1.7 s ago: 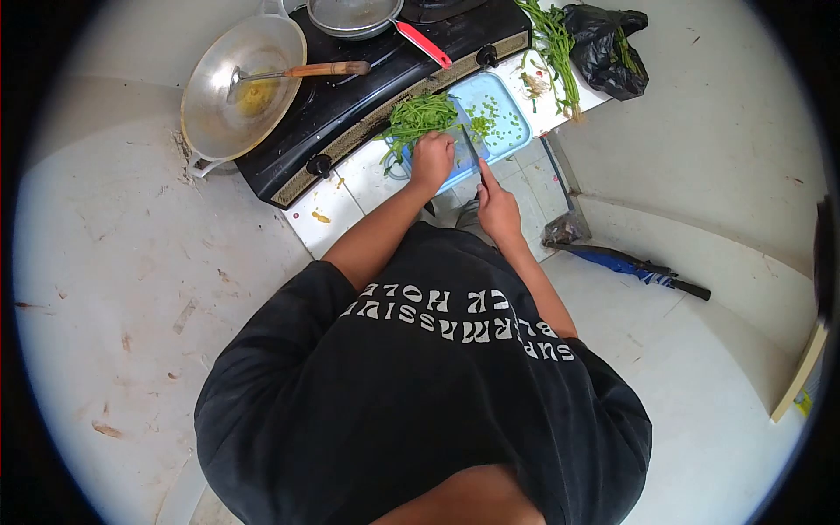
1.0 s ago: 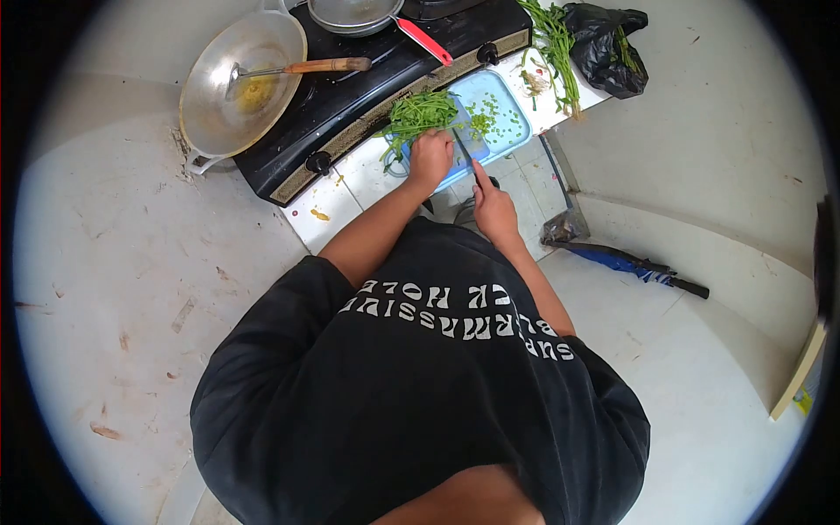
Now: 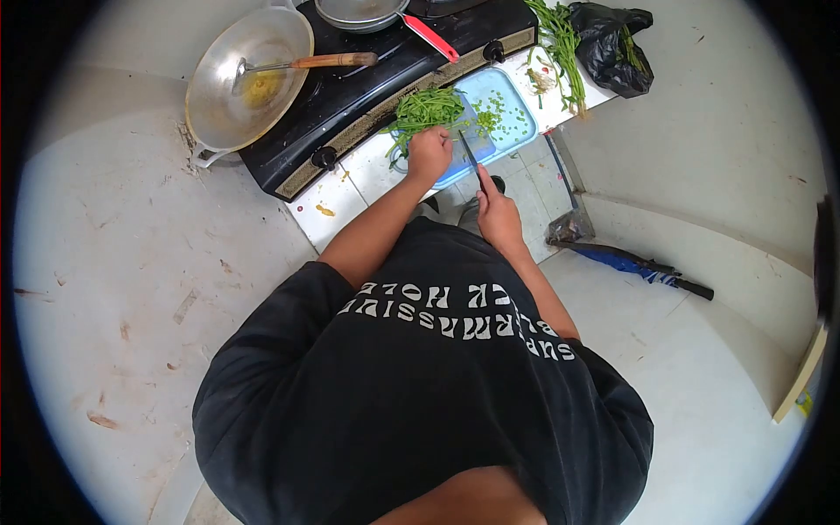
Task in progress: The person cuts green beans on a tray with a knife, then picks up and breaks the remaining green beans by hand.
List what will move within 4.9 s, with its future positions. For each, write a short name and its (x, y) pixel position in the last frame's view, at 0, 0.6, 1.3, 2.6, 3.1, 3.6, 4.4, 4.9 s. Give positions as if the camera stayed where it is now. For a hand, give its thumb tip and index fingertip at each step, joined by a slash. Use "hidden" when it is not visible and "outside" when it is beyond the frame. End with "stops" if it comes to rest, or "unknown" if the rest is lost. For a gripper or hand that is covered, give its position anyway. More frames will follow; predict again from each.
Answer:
kitchen knife: (471, 156) (466, 157) (466, 159) (504, 145) (527, 127) (522, 143) stops
handful of green beans: hidden hidden hidden hidden (424, 109) (435, 136) (417, 123) (417, 117)
left hand: (451, 142)/(447, 136) (449, 141)/(442, 129) (449, 142)/(442, 130) (445, 139)/(444, 127) (445, 116)/(442, 114) (457, 150)/(455, 138) (436, 131)/(432, 127) (442, 132)/(441, 122)
right hand: (479, 194)/(480, 164) (476, 193)/(476, 164) (478, 194)/(475, 166) (507, 170)/(507, 143) (537, 158)/(535, 130) (536, 170)/(532, 141) stops

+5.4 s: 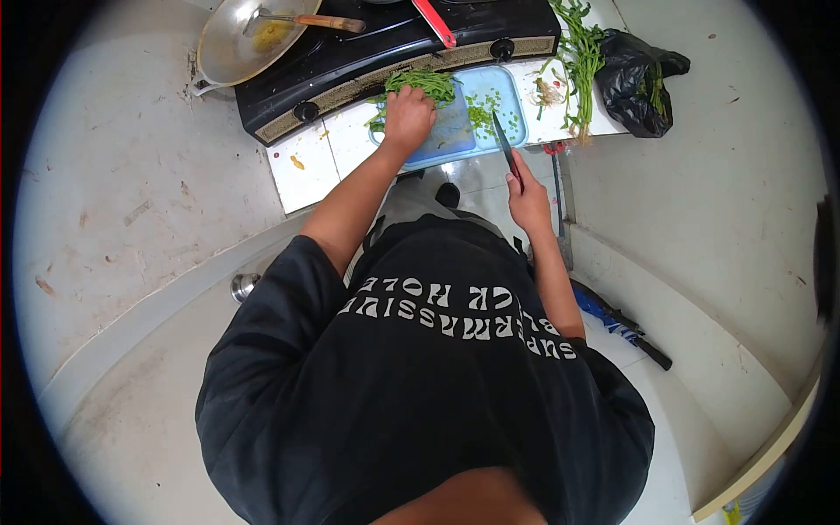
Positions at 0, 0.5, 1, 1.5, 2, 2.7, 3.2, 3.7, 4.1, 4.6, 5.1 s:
kitchen knife: (505, 144) (508, 138) (502, 135) (505, 136) (511, 138) (508, 140) (507, 140) (489, 144) (480, 153) stops
handful of green beans: (408, 92) (409, 118) (406, 122) (410, 114) (408, 98) (409, 117) (409, 117) (424, 120) stops
left hand: (435, 114)/(430, 110) (435, 140)/(430, 135) (429, 144)/(428, 141) (444, 127)/(434, 119) (419, 103)/(413, 85) (440, 142)/(437, 138) (438, 139)/(437, 137) (457, 132)/(453, 129) stops
right hand: (510, 177)/(515, 150) (512, 169)/(517, 141) (509, 168)/(513, 139) (511, 168)/(515, 140) (515, 168)/(520, 141) (512, 169)/(516, 142) (511, 170)/(516, 143) (494, 174)/(495, 145) (486, 185)/(486, 155) stops

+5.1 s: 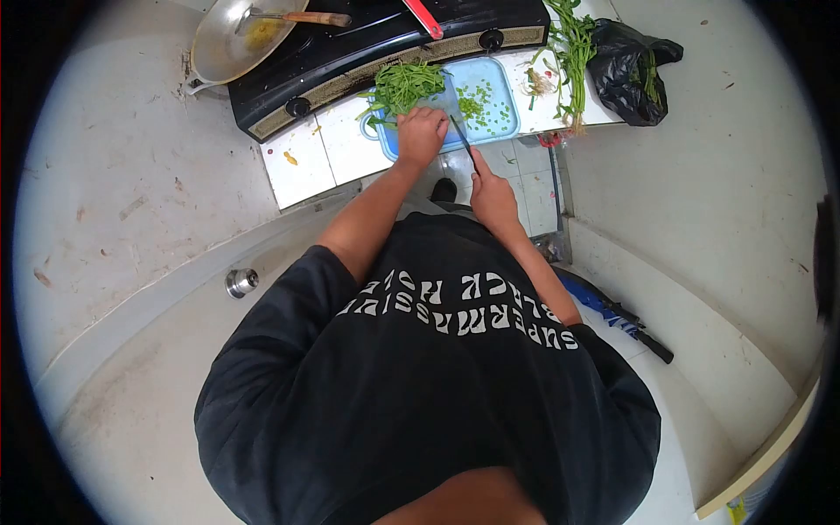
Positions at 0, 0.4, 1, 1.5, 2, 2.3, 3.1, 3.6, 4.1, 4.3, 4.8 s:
kitchen knife: (466, 143) (460, 137) (467, 134) (454, 138) (455, 132) (451, 137) (462, 133) (445, 136) (440, 133) (441, 139) (436, 135)
handful of green beans: (417, 115) (413, 116) (412, 115) (408, 115) (406, 114) (406, 115) (401, 110) stops
left hand: (446, 123)/(445, 121) (444, 124)/(444, 122) (441, 124)/(440, 120) (440, 123)/(439, 120) (435, 124)/(435, 122) (436, 123)/(436, 121) (434, 123)/(433, 118) (429, 124)/(429, 123) (430, 123)/(430, 122) (428, 121)/(428, 120) (423, 122)/(425, 120)
right hand: (474, 177)/(473, 147) (471, 172)/(468, 143) (474, 170)/(475, 140) (465, 175)/(463, 143) (466, 168)/(465, 138) (463, 175)/(462, 145) (468, 169)/(470, 139) (450, 171)/(451, 141) (443, 173)/(448, 143) (443, 176)/(449, 147) (438, 170)/(443, 141)

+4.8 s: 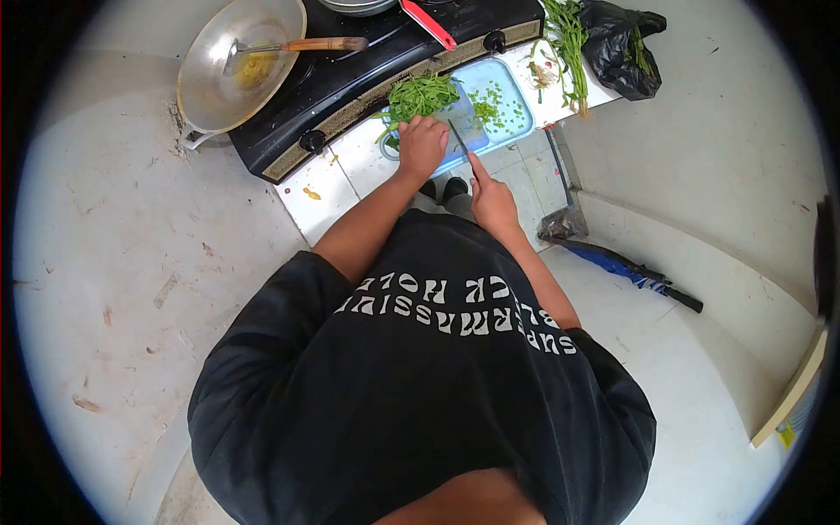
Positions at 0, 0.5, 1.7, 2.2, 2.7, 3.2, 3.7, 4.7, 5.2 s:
kitchen knife: (463, 146) (466, 143) (480, 143) (463, 149) (462, 150) (457, 147) (465, 145) (478, 147) (479, 135)
left hand: (445, 134)/(446, 131) (445, 132)/(445, 130) (437, 138)/(435, 137) (444, 136)/(439, 136) (443, 136)/(440, 135) (444, 138)/(439, 135) (443, 137)/(438, 134) (434, 147)/(433, 139) (424, 150)/(423, 142)
right hand: (473, 180)/(472, 151) (472, 179)/(474, 149) (480, 175)/(483, 147) (473, 184)/(473, 155) (471, 188)/(472, 158) (467, 182)/(466, 151) (473, 180)/(473, 150) (483, 182)/(486, 153) (482, 166)/(485, 137)

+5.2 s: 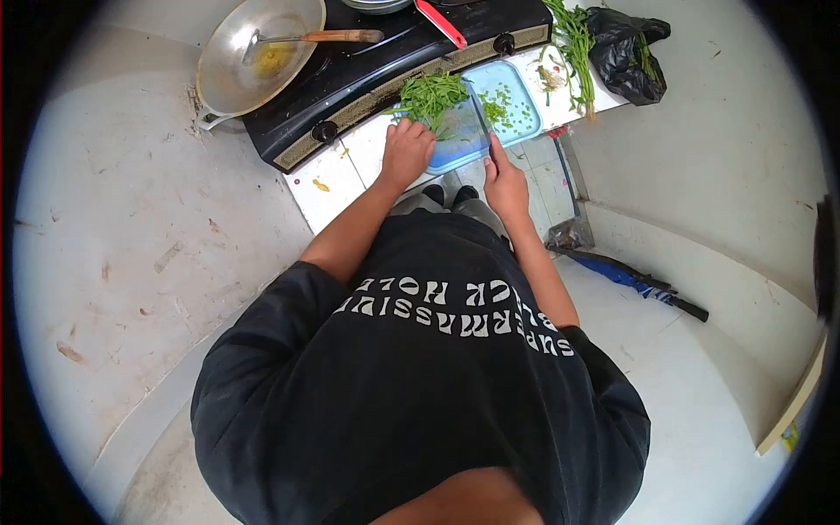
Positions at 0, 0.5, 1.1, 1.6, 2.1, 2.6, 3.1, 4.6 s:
kitchen knife: (487, 131) (509, 131) (527, 124) (527, 124) (527, 125) (542, 136) (538, 129) (494, 141)
handful of green beans: (412, 125) (419, 116) (429, 113) (426, 127) (423, 130) (431, 129) (446, 113) (450, 125)
left hand: (433, 146)/(433, 137) (444, 129)/(440, 120) (453, 118)/(443, 101) (433, 141)/(429, 133) (421, 149)/(419, 145) (419, 154)/(416, 147) (451, 142)/(454, 139) (465, 137)/(465, 132)
right hand: (489, 162)/(493, 134) (507, 161)/(517, 136) (530, 154)/(537, 127) unknown

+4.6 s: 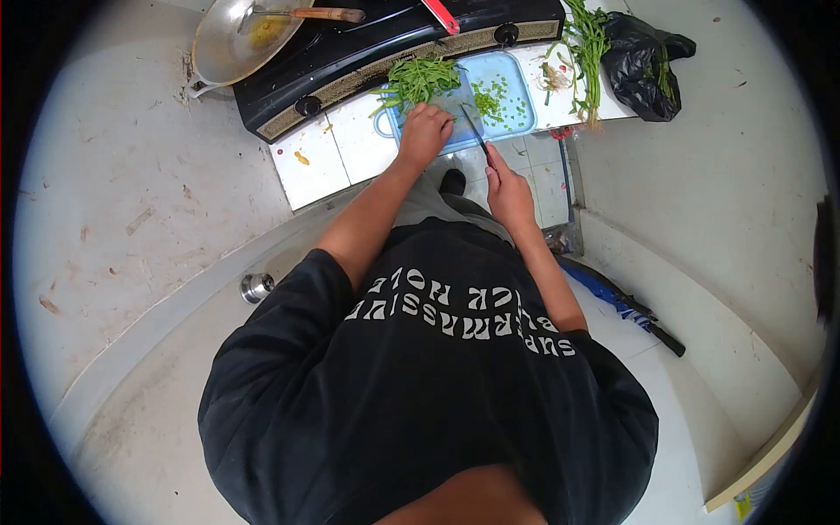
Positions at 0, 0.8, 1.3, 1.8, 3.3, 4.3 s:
kitchen knife: (478, 134) (468, 142) (463, 138) (466, 142) (453, 133) (450, 140)
right hand: (488, 170)/(488, 144) (481, 179)/(479, 152) (477, 174)/(475, 146) (473, 175)/(474, 149) (463, 166)/(463, 139) (460, 174)/(461, 147)

